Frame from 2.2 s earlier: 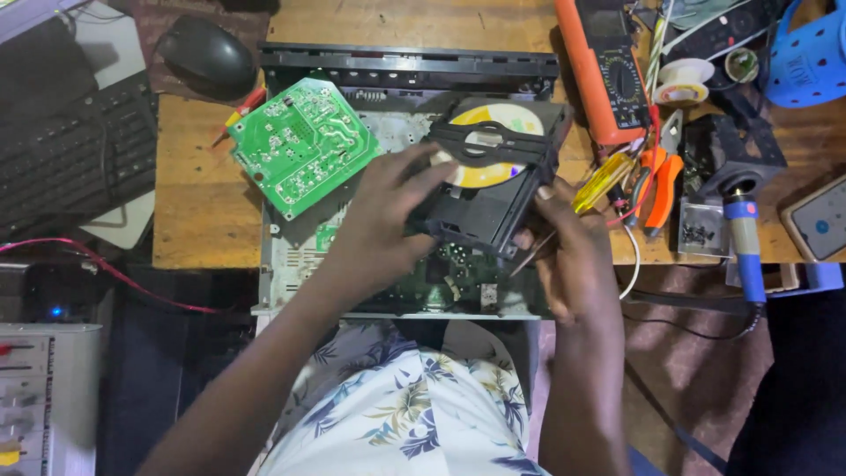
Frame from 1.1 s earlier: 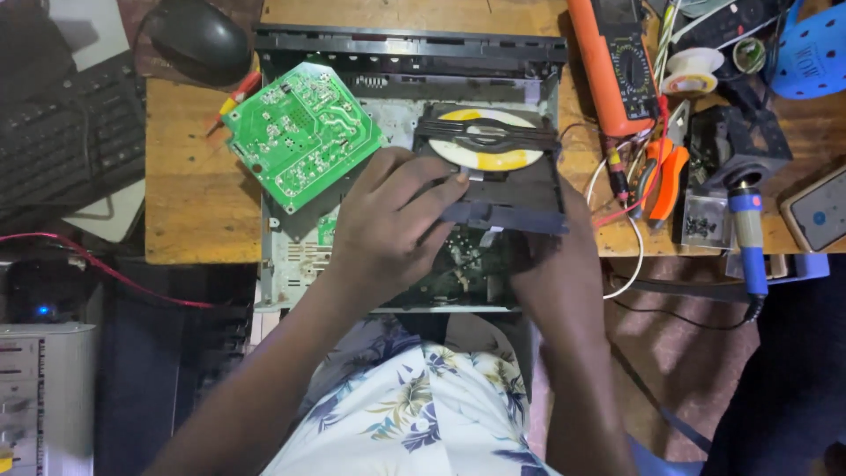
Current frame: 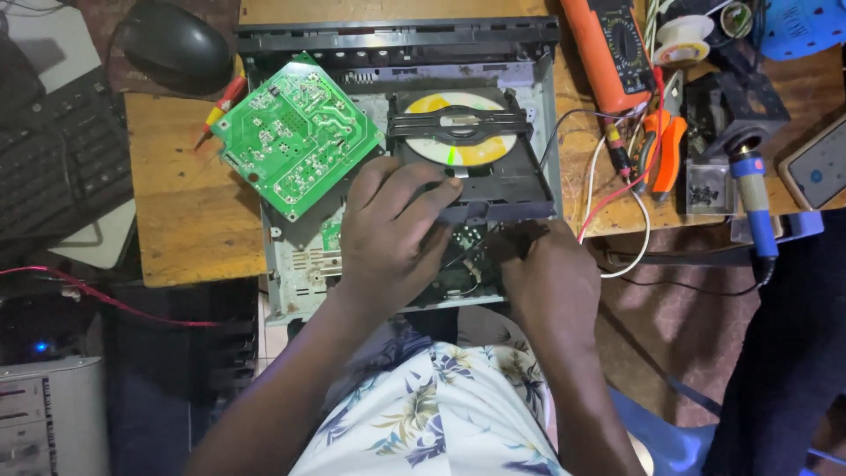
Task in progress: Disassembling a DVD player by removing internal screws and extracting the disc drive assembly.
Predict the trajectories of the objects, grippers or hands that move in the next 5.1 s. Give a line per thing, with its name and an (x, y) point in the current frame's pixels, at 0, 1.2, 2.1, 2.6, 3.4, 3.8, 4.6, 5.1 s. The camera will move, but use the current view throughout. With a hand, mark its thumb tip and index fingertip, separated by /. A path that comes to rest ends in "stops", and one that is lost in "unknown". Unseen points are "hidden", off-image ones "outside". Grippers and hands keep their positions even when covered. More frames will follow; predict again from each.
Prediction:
black disc drive assembly: (467, 156) (469, 153) (469, 151) (459, 80) (472, 152) (458, 192) stops
left hand: (452, 205)/(461, 182) (453, 213)/(467, 184) (453, 213)/(465, 183) (373, 96)/(354, 103) (432, 160)/(424, 138) (401, 197)/(423, 168) (409, 181)/(419, 164) (394, 190)/(400, 176)
right hand: (508, 245)/(528, 242) (505, 262)/(533, 249) (534, 251)/(535, 239) (601, 179)/(590, 164) (546, 240)/(536, 225) (531, 199)/(536, 195) (523, 182)/(534, 173) (548, 183)/(551, 146)

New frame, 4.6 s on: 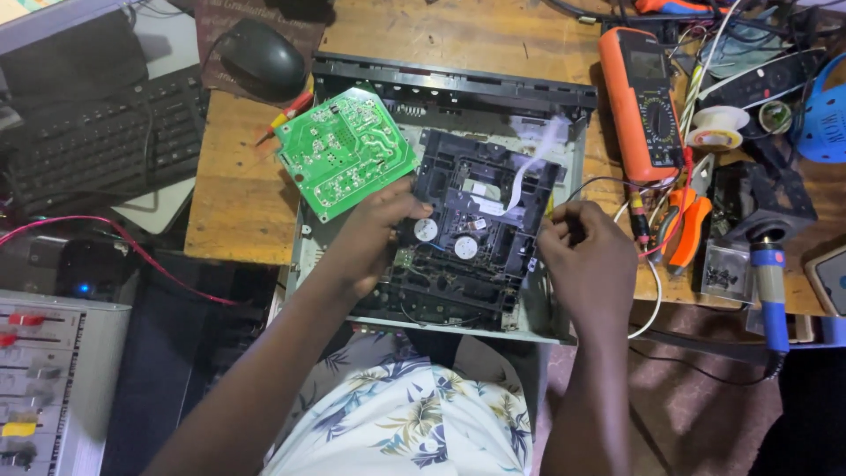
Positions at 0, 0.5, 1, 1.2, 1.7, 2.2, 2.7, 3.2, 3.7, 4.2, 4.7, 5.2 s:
black disc drive assembly: (476, 229) (472, 231) (472, 232) (473, 232) (475, 235) (484, 239) (496, 243) (497, 246) (500, 245) (511, 257) (511, 256) (506, 249)
yellow-handled screwdriver: (550, 227) (550, 227) (562, 233) (581, 238) (606, 235) (576, 257) (528, 256) (535, 265) (541, 255) (575, 274) (574, 281) (538, 285)
left hand: (433, 208)/(446, 195) (419, 214)/(427, 203) (428, 210)/(438, 199) (432, 210)/(440, 199) (434, 221)/(438, 209) (443, 232)/(459, 202) (449, 237)/(466, 202) (441, 237)/(461, 208) (456, 242)/(465, 210) (480, 286)/(481, 230) (476, 281)/(479, 234) (478, 212)/(473, 158)
right hand: (540, 231)/(552, 225) (563, 236)/(571, 202) (571, 236)/(579, 203) (596, 237)/(611, 201) (615, 233)/(611, 197) (549, 246)/(546, 234) (506, 261)/(505, 230) (513, 263)/(514, 235) (511, 256)/(513, 224) (525, 267)/(532, 244) (521, 273)/(529, 243) (526, 303)/(520, 239)

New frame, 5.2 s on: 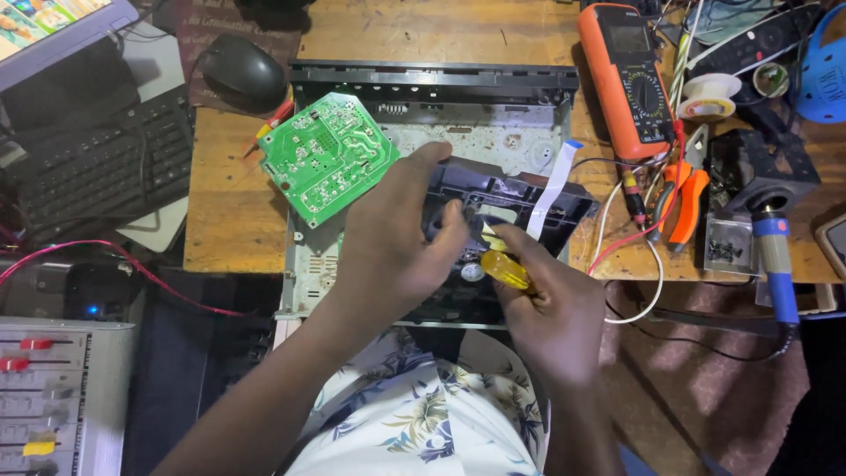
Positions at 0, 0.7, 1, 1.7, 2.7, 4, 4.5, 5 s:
black disc drive assembly: (492, 241) (491, 241) (497, 244) (499, 245) (503, 234) (509, 239) (503, 234) (497, 226)
yellow-handled screwdriver: (510, 274) (620, 307) (682, 337) (511, 333) (456, 340) (392, 312) (388, 313) (533, 326)
left hand: (459, 205)/(448, 151) (441, 193)/(439, 166) (447, 200)/(449, 162) (446, 199)/(451, 164) (455, 209)/(450, 170) (461, 223)/(447, 188) (455, 216)/(431, 190) (445, 208)/(428, 190)
right hand: (519, 293)/(506, 230) (579, 280)/(563, 233) (742, 312)/(643, 268) (486, 314)/(469, 295) (415, 323)/(416, 304) (398, 293)/(389, 297) (398, 279)/(391, 315) (508, 315)/(484, 338)

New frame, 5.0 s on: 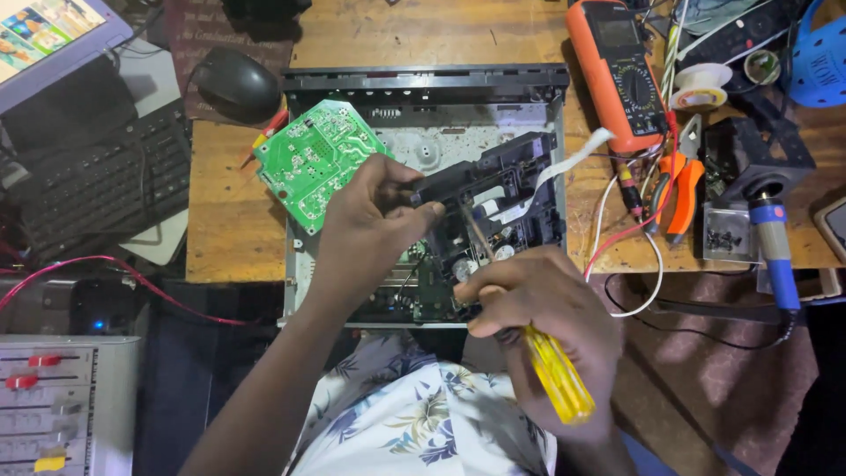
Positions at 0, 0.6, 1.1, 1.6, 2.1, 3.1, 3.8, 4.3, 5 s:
black disc drive assembly: (489, 225) (494, 227) (497, 228) (494, 223) (491, 224) (502, 229) (510, 229) (506, 231) (501, 228)
yellow-handled screwdriver: (524, 321) (440, 339) (400, 327) (469, 324) (577, 282) (550, 329) (596, 332) (606, 296) (609, 269)
left hand: (436, 209)/(418, 192) (451, 219)/(429, 193) (455, 220)/(427, 197) (445, 211)/(428, 193) (447, 214)/(425, 196) (460, 227)/(440, 199) (461, 231)/(444, 200) (461, 229)/(446, 200) (461, 214)/(466, 182)
right hand: (499, 312)/(477, 336) (413, 322)/(427, 332) (395, 307)/(404, 333) (434, 334)/(410, 287) (535, 251)/(509, 233) (514, 296)/(500, 265) (554, 289)/(522, 265) (556, 260)/(530, 254) (556, 242)/(529, 235)

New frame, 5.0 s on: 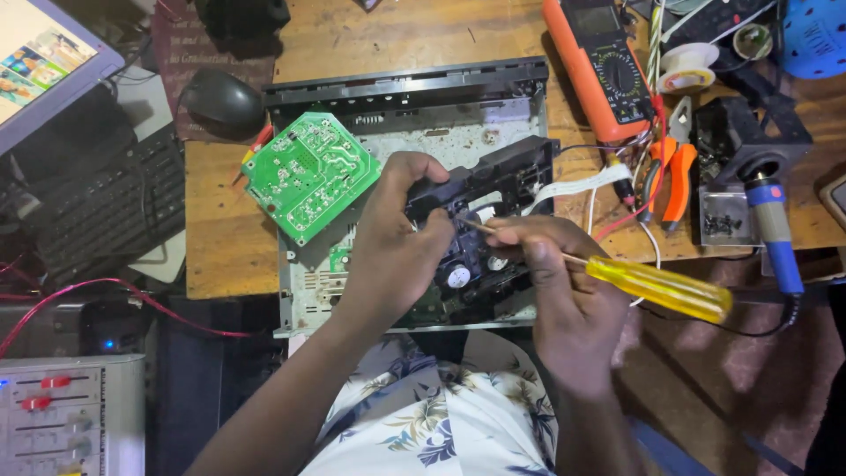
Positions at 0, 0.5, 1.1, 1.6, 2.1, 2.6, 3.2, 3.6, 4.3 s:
black disc drive assembly: (481, 229) (483, 231) (476, 229) (475, 231) (477, 236) (475, 234) (471, 236) (487, 245) (485, 239)
yellow-handled screwdriver: (587, 266) (582, 271) (574, 261) (547, 259) (560, 254) (558, 248) (558, 241) (637, 282) (672, 292)
left hand: (440, 217)/(443, 185) (440, 216)/(438, 185) (438, 231)/(437, 211) (431, 217)/(431, 205) (436, 212)/(437, 203) (437, 212)/(440, 204) (437, 209)/(435, 201) (434, 213)/(434, 196) (496, 314)/(512, 258)
right hand: (532, 241)/(506, 235) (539, 241)/(510, 234) (537, 237)/(507, 228) (507, 228)/(494, 214) (526, 226)/(501, 222) (523, 217)/(490, 214) (529, 214)/(498, 211) (608, 245)/(592, 222) (649, 239)/(608, 250)

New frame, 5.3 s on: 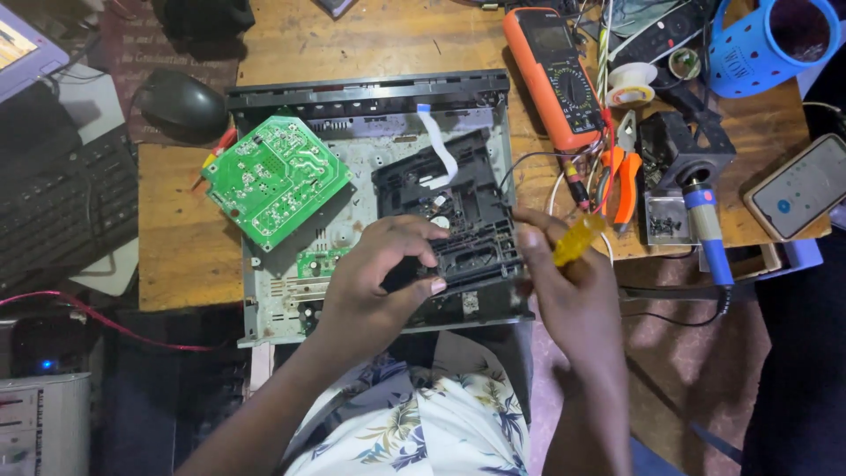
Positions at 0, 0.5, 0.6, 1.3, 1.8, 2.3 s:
black disc drive assembly: (446, 218) (467, 199) (462, 188) (428, 211) (430, 212) (438, 210)
yellow-handled screwdriver: (562, 259) (550, 241) (528, 263) (541, 245) (588, 224) (499, 214)
left hand: (442, 281)/(434, 267) (438, 256)/(432, 222) (428, 244)/(420, 189) (376, 195)/(397, 185) (384, 226)/(369, 177) (432, 252)/(424, 204)
right hand: (529, 237)/(514, 217) (516, 255)/(530, 196) (484, 273)/(499, 214) (508, 237)/(517, 228) (590, 222)/(569, 218) (509, 230)/(509, 207)

